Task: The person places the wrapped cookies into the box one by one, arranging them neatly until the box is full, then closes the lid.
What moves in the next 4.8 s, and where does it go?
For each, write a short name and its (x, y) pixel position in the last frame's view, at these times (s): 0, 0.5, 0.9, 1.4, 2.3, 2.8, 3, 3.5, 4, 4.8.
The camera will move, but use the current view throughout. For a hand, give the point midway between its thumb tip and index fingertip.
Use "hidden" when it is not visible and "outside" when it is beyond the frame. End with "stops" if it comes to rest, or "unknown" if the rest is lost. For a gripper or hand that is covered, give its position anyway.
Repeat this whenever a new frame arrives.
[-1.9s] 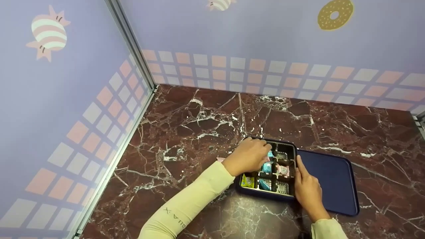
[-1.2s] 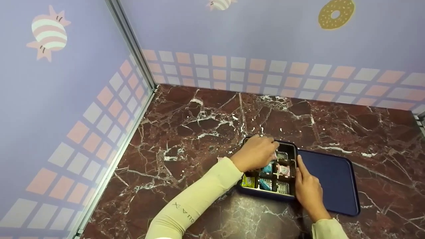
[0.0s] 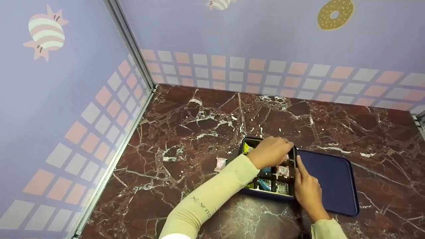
left hand: (286, 150) (282, 152) (279, 155) (274, 150) (266, 145) (258, 145) (257, 147) (247, 147) (238, 149) (223, 158)

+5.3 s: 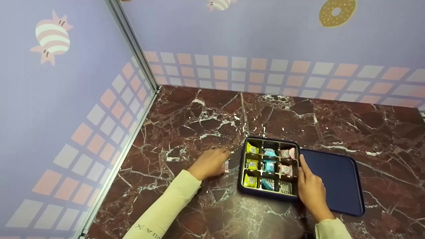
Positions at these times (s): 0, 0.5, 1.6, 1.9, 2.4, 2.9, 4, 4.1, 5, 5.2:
pink wrapped cookie: (226, 166) (227, 166) (238, 149) (243, 149) (261, 159) (274, 166) (292, 188) stops
left hand: (223, 159) (224, 159) (238, 143) (242, 144) (259, 155) (271, 162) (289, 184) stops

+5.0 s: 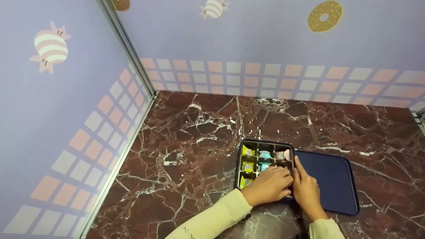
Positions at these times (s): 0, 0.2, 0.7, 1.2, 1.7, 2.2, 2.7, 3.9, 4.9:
dark blue box lid: (325, 183) (325, 183) (325, 183) (325, 183) (325, 183) (324, 183) (331, 185) (308, 170) (272, 164)
left hand: (286, 185) (284, 185) (286, 189) (310, 201) (312, 218) (311, 220) (313, 217) (307, 162) (247, 149)
right hand: (293, 159) (293, 159) (298, 158) (340, 171) (352, 182) (358, 184) (364, 186) (298, 180) (288, 174)

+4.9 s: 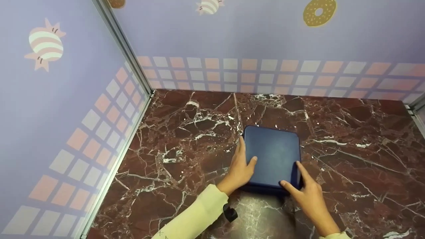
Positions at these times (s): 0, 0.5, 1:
left hand: (247, 144) (253, 159) (249, 163)
right hand: (288, 167) (278, 174) (277, 173)

